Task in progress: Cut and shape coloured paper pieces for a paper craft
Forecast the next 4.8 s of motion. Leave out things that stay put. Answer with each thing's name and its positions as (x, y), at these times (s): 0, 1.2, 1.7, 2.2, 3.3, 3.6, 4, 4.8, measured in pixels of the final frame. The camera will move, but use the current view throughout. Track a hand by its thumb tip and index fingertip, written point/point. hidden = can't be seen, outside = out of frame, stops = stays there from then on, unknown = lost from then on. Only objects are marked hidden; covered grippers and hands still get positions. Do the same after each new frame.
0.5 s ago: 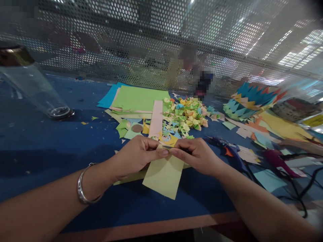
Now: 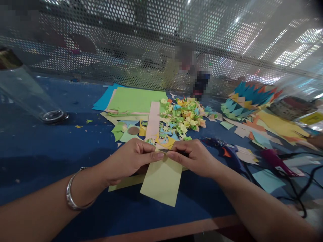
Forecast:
pale yellow paper sheet: (162, 180) (160, 185) (158, 189) hidden (104, 167) stops
right hand: (167, 153)/(177, 161) (166, 155)/(178, 163) (165, 155)/(175, 163) (173, 143)/(183, 150) (171, 150)/(179, 150) (175, 149)/(179, 148) (172, 156)/(165, 153) (169, 154)/(170, 152)

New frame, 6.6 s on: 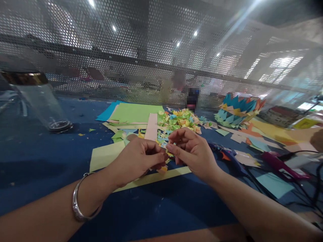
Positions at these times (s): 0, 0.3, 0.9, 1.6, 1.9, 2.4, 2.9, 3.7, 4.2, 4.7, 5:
thin yellow paper sliver: (166, 149) (167, 149) (150, 133) (135, 117) (136, 116) (153, 133) (158, 137) (160, 143) stops
blue paintbrush: hidden hidden hidden hidden hidden hidden (190, 131) (182, 130) (183, 131) (187, 132) (187, 134)
left hand: (170, 155)/(164, 167) (170, 154)/(166, 158) (159, 138)/(155, 130) (144, 122)/(139, 120) (145, 122)/(140, 121) (160, 136)/(156, 135) (165, 141)/(161, 139) (172, 144)/(165, 142) (166, 136)/(161, 149) (168, 140)/(166, 150) (163, 138)/(162, 146)
right hand: (167, 146)/(170, 141) (168, 146)/(170, 142) (176, 138)/(179, 136) (181, 147)/(183, 150) (194, 149)/(196, 152) (196, 144)/(199, 144) (191, 128)/(196, 127) (181, 129)/(185, 130) (181, 131)/(186, 132) (183, 131)/(189, 131) (182, 131)/(184, 137)

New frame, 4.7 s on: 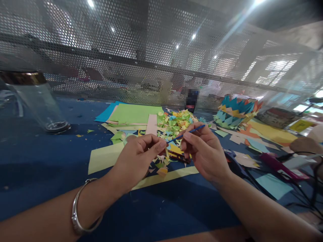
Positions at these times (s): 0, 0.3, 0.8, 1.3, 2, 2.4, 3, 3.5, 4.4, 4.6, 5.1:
thin yellow paper sliver: (162, 146) (162, 147) (163, 152) (164, 152) (164, 153) (166, 151) hidden hidden (165, 150) (166, 147) (164, 146)
blue paintbrush: (188, 133) (188, 135) (192, 139) (191, 139) (192, 141) (194, 141) (196, 146) (195, 147) (199, 147) stops
left hand: (169, 141)/(167, 152) (164, 139)/(163, 148) (166, 142)/(163, 153) (167, 144)/(165, 151) (169, 150)/(166, 152) (169, 155)/(165, 153) (168, 154)/(164, 154) (169, 154)/(163, 152) (168, 142)/(167, 132) (168, 147)/(166, 131) (167, 150)/(159, 131)
right hand: (185, 133)/(190, 133) (183, 133)/(185, 138) (182, 136)/(184, 146) (182, 135)/(183, 149) (179, 139)/(183, 150) (181, 141)/(183, 152) (180, 146)/(183, 154) (180, 147)/(183, 157) (182, 145)/(184, 155) stops

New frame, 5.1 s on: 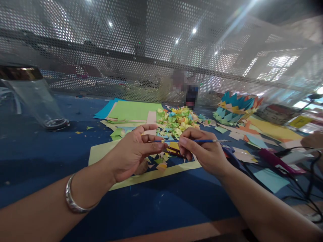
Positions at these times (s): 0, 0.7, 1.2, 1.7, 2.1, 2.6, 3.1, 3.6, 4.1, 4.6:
thin yellow paper sliver: (163, 142) (163, 139) (154, 128) (154, 130) (158, 134) (157, 133) (158, 133) (157, 132) (157, 132) (158, 135)
blue paintbrush: (197, 141) (201, 141) (207, 134) (194, 144) (200, 144) (201, 147) (202, 148) (201, 147) (200, 147) (198, 154)
left hand: (166, 145)/(158, 127) (165, 143)/(162, 121) (156, 132)/(149, 117) (159, 133)/(152, 121) (159, 134)/(155, 127) (158, 136)/(155, 127) (158, 136)/(156, 129) (156, 136)/(157, 129) (156, 135)/(157, 130) (160, 138)/(158, 133)
right hand: (179, 139)/(182, 149) (184, 138)/(185, 151) (194, 130)/(194, 142) (179, 142)/(183, 152) (182, 140)/(185, 149) (183, 142)/(186, 152) (183, 142)/(186, 152) (183, 142)/(187, 152) (183, 142)/(186, 152) (180, 147)/(182, 155)

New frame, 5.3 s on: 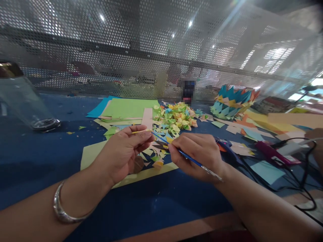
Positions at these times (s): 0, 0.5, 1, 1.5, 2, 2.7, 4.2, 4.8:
thin yellow paper sliver: (144, 131) (138, 134) (141, 141) hidden hidden hidden hidden (148, 141)
blue paintbrush: (187, 156) (187, 146) (178, 166) (170, 176) stops
small orange folded paper flower: (158, 164) (158, 164) (158, 164) (158, 164) (157, 142) (162, 142) (159, 141) (159, 144)
left hand: (152, 133)/(146, 127) (152, 149)/(151, 134) (145, 143)/(145, 142) (150, 157)/(153, 158) (150, 145)/(154, 145) (154, 148)/(158, 149) (159, 140)/(157, 137) (161, 142)/(160, 142)
right hand: (172, 148)/(176, 156) (174, 145)/(183, 154) (175, 160)/(182, 163) (168, 157)/(169, 159) (168, 162)/(166, 162) (165, 140)/(168, 142) (164, 145)/(166, 142) (161, 150)/(163, 145)

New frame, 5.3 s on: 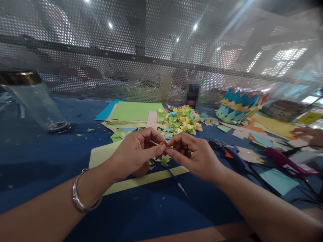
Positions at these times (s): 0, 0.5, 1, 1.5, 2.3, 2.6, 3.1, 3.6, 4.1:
thin yellow paper sliver: (155, 143) (161, 148) hidden hidden hidden hidden hidden hidden hidden
small orange folded paper flower: (165, 146) (167, 149) (167, 152) (169, 156) (165, 165) (164, 170) (168, 156) (172, 149) (172, 150)
left hand: (169, 147)/(166, 145) (170, 153)/(168, 149) (170, 154)/(165, 147) (171, 157)/(166, 153) (167, 158)/(163, 158) (165, 164)/(162, 163) (166, 143)/(162, 142) (166, 153)/(168, 154) (167, 151)/(169, 150)
right hand: (167, 154)/(169, 148) (170, 150)/(170, 149) (171, 153)/(168, 152) (171, 157)/(171, 157) (169, 164)/(162, 157) (170, 171)/(162, 166) (171, 158)/(169, 154) (176, 152)/(173, 145) (173, 152)/(173, 145)

